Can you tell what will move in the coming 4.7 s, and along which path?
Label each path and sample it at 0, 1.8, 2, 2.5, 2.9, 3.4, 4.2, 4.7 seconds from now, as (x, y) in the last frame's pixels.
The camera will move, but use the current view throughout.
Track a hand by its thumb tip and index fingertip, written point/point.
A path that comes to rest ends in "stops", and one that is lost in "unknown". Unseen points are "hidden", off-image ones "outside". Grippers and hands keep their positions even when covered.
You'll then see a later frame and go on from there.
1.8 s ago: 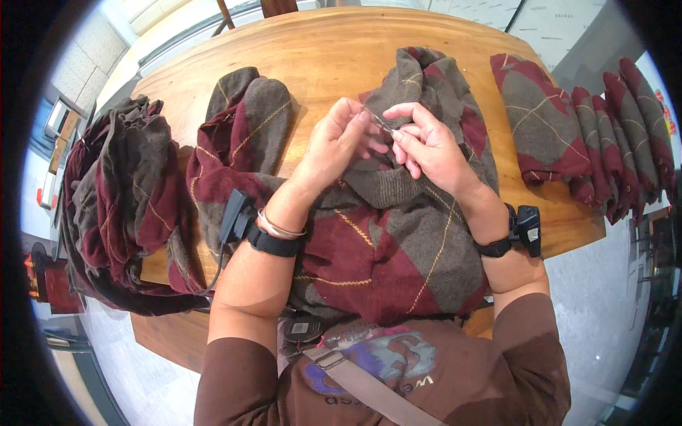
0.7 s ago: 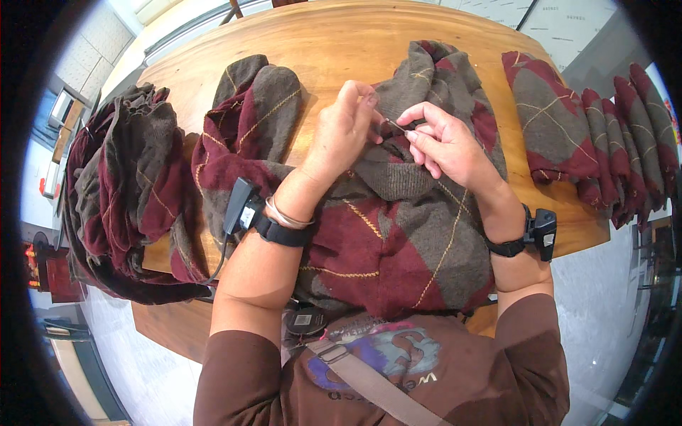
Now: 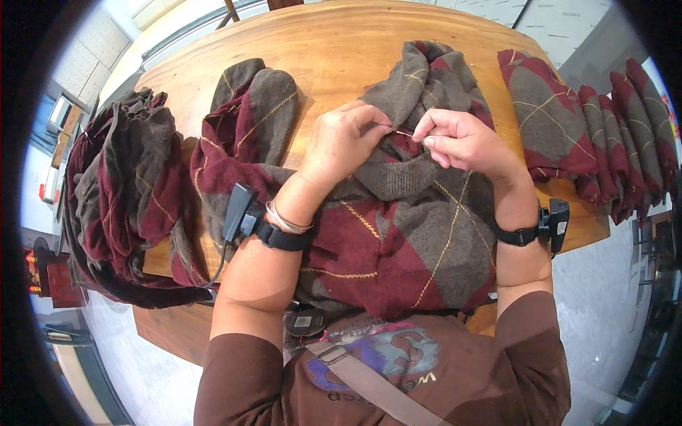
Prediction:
grey and maroon argyle sweater: (396, 213) (406, 206) (408, 206) (402, 199) (405, 198) (398, 201) (397, 205) (403, 200)
dark metal thread snips: hidden hidden hidden (495, 308) (526, 253) (439, 149) (408, 126) (513, 161)
left hand: (382, 132)/(380, 125) (331, 93)/(337, 102) (343, 96)/(352, 106) (353, 101)/(363, 113) (361, 102)/(369, 113) (355, 98)/(364, 106) (370, 106)/(375, 110) (314, 89)/(296, 82)
right hand: (426, 142)/(418, 146) (498, 263)/(501, 261) (493, 262)/(498, 260) (493, 299)/(487, 301) (527, 227)/(511, 245) (442, 127)/(416, 142) (396, 128)/(401, 115) (510, 140)/(509, 134)

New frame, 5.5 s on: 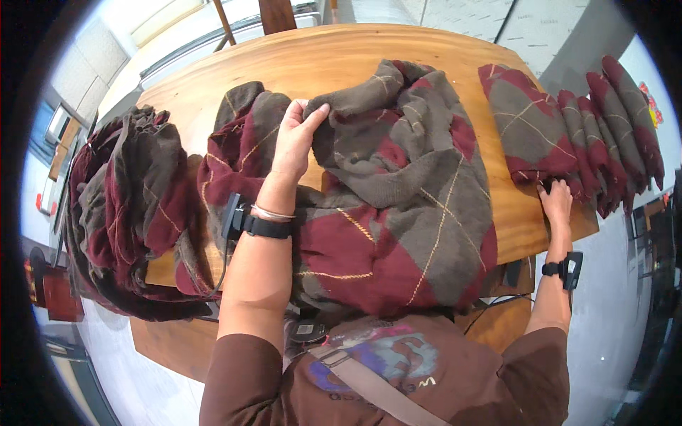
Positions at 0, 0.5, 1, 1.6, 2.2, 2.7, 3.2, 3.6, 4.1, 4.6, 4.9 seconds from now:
left hand: (326, 110)/(320, 109) (345, 119)/(342, 107) (367, 143)/(369, 130) (352, 148)/(351, 141) (301, 104)/(302, 105) (346, 111)/(354, 93) (337, 137)/(341, 123) (307, 121)/(311, 105) (363, 129)/(360, 119) (377, 137)/(376, 118) (374, 136)/(374, 127)
right hand: (541, 190)/(552, 186) (424, 168)/(420, 148) (387, 133)/(376, 120) (449, 96)/(444, 82) (461, 88)/(460, 74) (378, 140)/(376, 124) (453, 80)/(444, 71) (433, 85)/(421, 76) (399, 111)/(388, 97) (382, 129)/(378, 122) (388, 125)/(388, 107)

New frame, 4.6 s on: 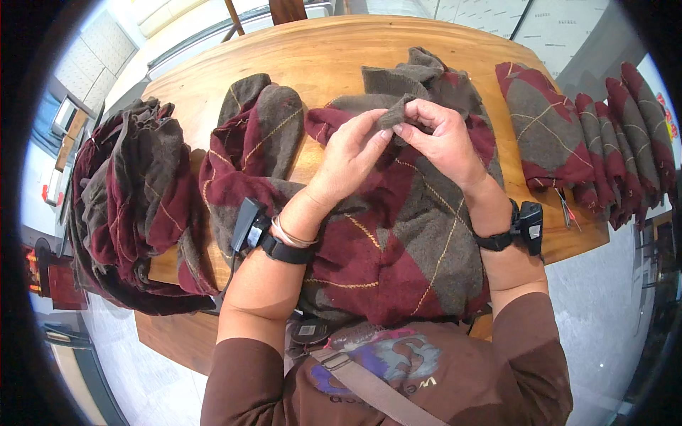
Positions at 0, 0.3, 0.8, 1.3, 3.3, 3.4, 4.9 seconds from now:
left hand: (387, 137)/(387, 117) (385, 137)/(385, 126) (384, 141)/(388, 126) (353, 131)/(349, 115) (382, 119)/(382, 109) (382, 120)/(383, 109) (327, 99)/(338, 98)
right hand: (394, 129)/(389, 121) (401, 125)/(401, 106) (405, 129)/(408, 116) (510, 68)/(514, 57) (396, 121)/(398, 111) (399, 119)/(401, 109) (442, 84)/(438, 80)

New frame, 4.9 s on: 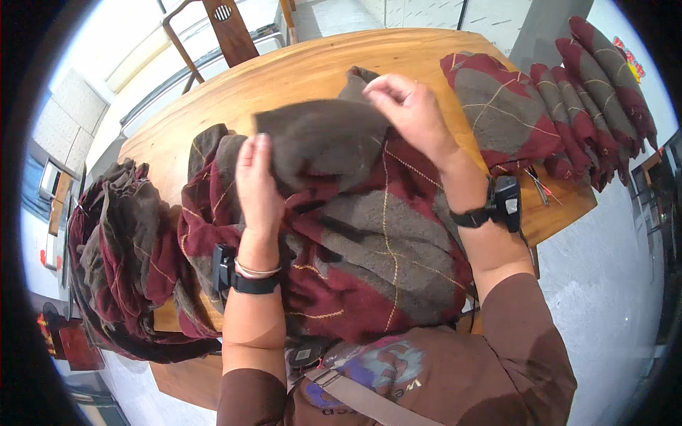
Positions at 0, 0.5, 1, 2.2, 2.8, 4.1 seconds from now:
grey and maroon argyle sweater: (362, 226) (351, 211) (354, 235) (337, 234) (351, 234) (328, 236)
left hand: (268, 142)/(278, 138) (201, 156)/(208, 146) (233, 141)/(219, 129) (237, 147)/(250, 139) (290, 157)/(307, 165) (218, 141)/(231, 133)
right hand: (373, 99)/(370, 96) (419, 114)/(427, 99) (335, 175)/(327, 171) (377, 218)/(371, 212) (357, 132)/(346, 119) (342, 214)/(336, 191)

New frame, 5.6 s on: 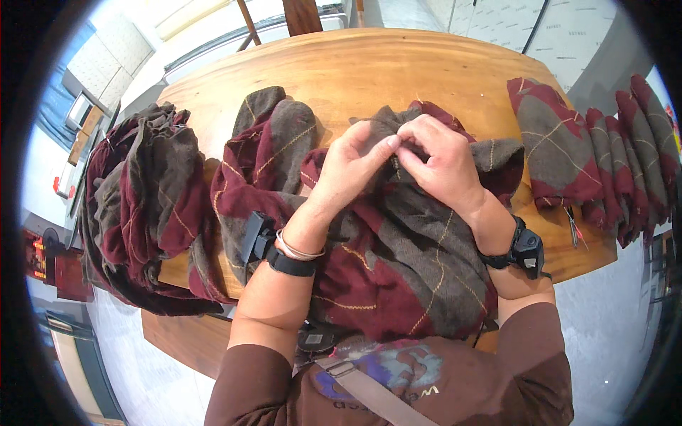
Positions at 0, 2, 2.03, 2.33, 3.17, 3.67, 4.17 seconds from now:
left hand: (390, 140)/(393, 135) (387, 148)/(380, 145) (392, 152)/(385, 148) (385, 143)/(381, 146) (380, 139)/(381, 131) (389, 146)/(386, 137) (373, 136)/(370, 130)
right hand: (401, 150)/(405, 137) (417, 159)/(424, 147) (414, 160)/(420, 146) (418, 153)/(419, 148) (406, 157)/(409, 141) (405, 152)/(407, 141) (425, 146)/(423, 136)

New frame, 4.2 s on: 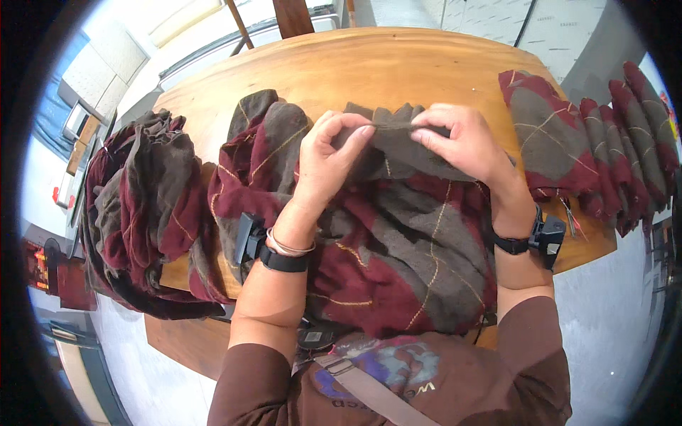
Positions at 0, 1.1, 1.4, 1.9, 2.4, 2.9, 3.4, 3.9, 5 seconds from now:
grey and maroon argyle sweater: (396, 229) (342, 135) (382, 209) (383, 239) stops
left hand: (364, 133)/(361, 127) (56, 135)/(63, 130) (182, 87)/(194, 81) (351, 133)/(358, 126) (350, 143)/(351, 134) (354, 147)/(358, 137) (354, 144)/(362, 133) (363, 152)/(360, 132) (369, 159)/(366, 135)

